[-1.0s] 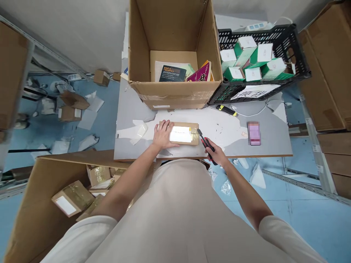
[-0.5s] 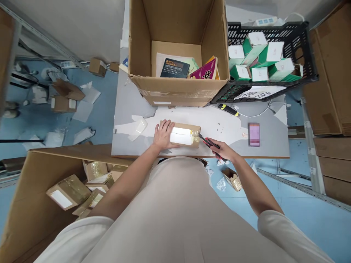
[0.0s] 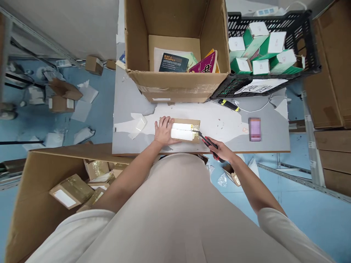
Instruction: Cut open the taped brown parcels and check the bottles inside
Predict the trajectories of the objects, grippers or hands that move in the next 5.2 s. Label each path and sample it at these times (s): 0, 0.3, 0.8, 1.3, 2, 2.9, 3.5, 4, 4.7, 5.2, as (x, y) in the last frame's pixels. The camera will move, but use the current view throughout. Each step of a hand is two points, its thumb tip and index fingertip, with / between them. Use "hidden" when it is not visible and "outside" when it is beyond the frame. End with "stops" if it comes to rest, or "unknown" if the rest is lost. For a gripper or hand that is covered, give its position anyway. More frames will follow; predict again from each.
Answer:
red and black utility knife: (210, 146) (209, 147) (217, 152) (210, 132) stops
left hand: (179, 140)/(173, 120) (180, 140)/(174, 120) (180, 143)/(174, 121) (175, 141)/(179, 134) (176, 142)/(180, 133) (168, 143)/(165, 120) (161, 140)/(164, 122) (178, 134)/(174, 133) (172, 143)/(160, 121) (170, 145)/(163, 124)
right hand: (209, 147)/(206, 138) (208, 148)/(206, 139) (217, 153)/(219, 144) (207, 138)/(212, 130) (187, 128)/(182, 116) (191, 141)/(185, 129) (192, 150)/(192, 148) (190, 132)/(191, 132) (205, 133)/(200, 126) (178, 130)/(172, 127)

